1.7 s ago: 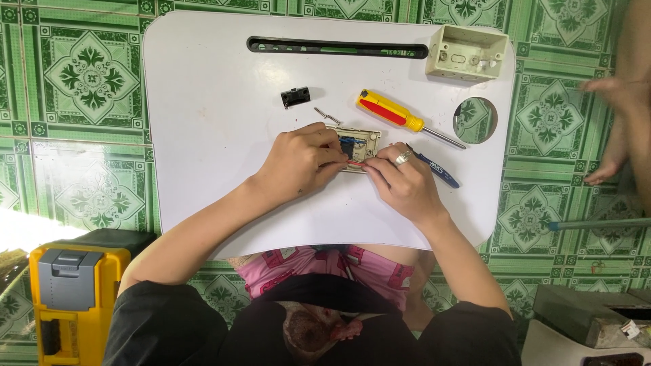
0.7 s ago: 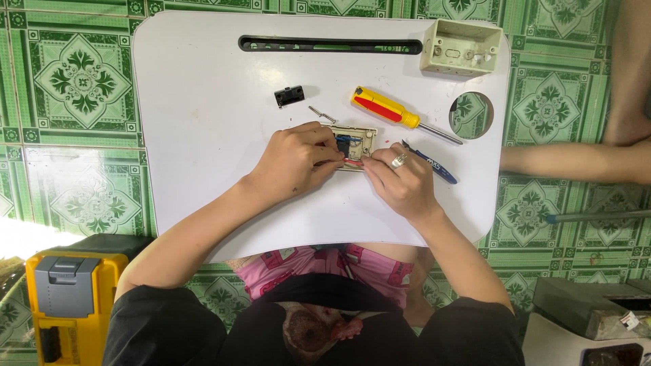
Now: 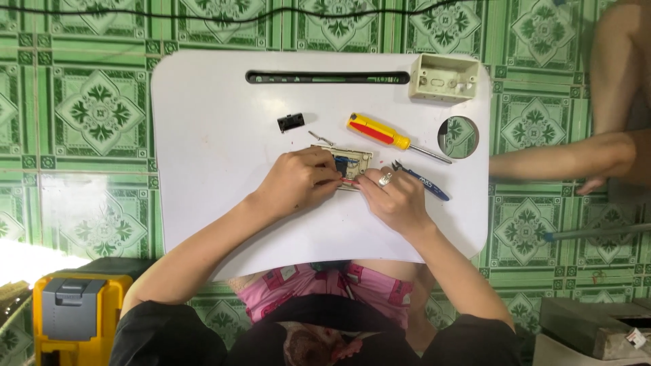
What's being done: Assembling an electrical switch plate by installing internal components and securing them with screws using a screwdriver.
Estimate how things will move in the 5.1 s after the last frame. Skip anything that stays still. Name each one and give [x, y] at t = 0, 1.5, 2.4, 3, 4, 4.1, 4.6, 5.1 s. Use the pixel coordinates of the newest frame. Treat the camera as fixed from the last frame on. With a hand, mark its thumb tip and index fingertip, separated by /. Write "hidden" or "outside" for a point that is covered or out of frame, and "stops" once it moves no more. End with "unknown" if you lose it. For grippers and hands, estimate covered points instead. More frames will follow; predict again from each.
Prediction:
left hand: [338, 181]/[339, 179] [347, 181]/[342, 181] [350, 180]/[339, 178] [349, 177]/[339, 176] stops
right hand: [358, 177]/[360, 180] [364, 180]/[368, 184] [368, 180]/[374, 182] [368, 178]/[371, 182] [365, 175]/[369, 177] stops

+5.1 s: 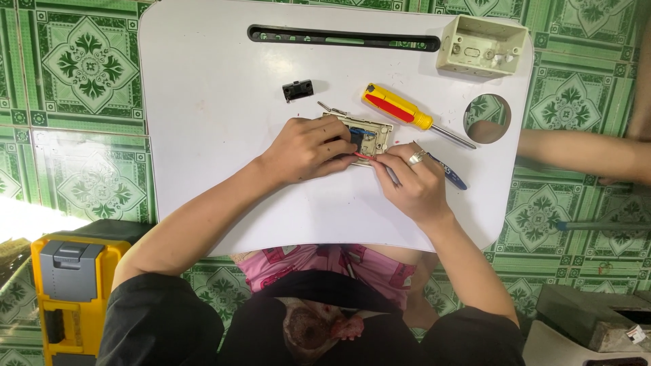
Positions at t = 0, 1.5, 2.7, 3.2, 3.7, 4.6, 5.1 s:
right hand: [376, 153]/[380, 157] [381, 165]/[382, 163] [383, 158]/[381, 159] [381, 155]/[381, 156] [382, 154]/[382, 157] [378, 157]/[379, 156] [374, 162]/[379, 156]

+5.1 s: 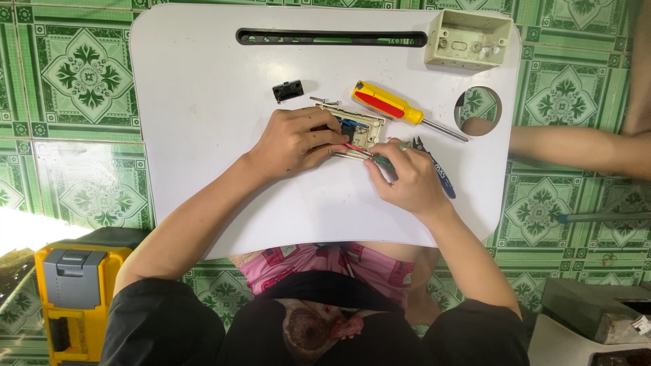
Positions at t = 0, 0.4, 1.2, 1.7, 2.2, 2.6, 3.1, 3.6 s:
cream switch plate with wires: [348, 131] [348, 131] [344, 131] [346, 130] [346, 130] [346, 131] [343, 143] [339, 151]
small green screwdriver: [380, 162] [379, 160] [377, 160] [378, 163] [378, 163] [380, 162] [396, 154] [404, 140]
blue-handled cutting pliers: [438, 171] [438, 171] [426, 168] [425, 167] [418, 176] stops
left hand: [351, 144]/[342, 145] [349, 144]/[340, 145] [347, 144]/[336, 146] [345, 142]/[338, 146] [345, 141]/[337, 146] [346, 143]/[337, 146] [344, 150]/[339, 148] [264, 154]/[261, 122]
right hand: [368, 159]/[373, 153] [370, 155]/[370, 152] [365, 156]/[368, 154] [367, 157]/[369, 155] [367, 155]/[369, 154] [370, 156]/[367, 155] [379, 147]/[380, 148] [420, 149]/[436, 135]

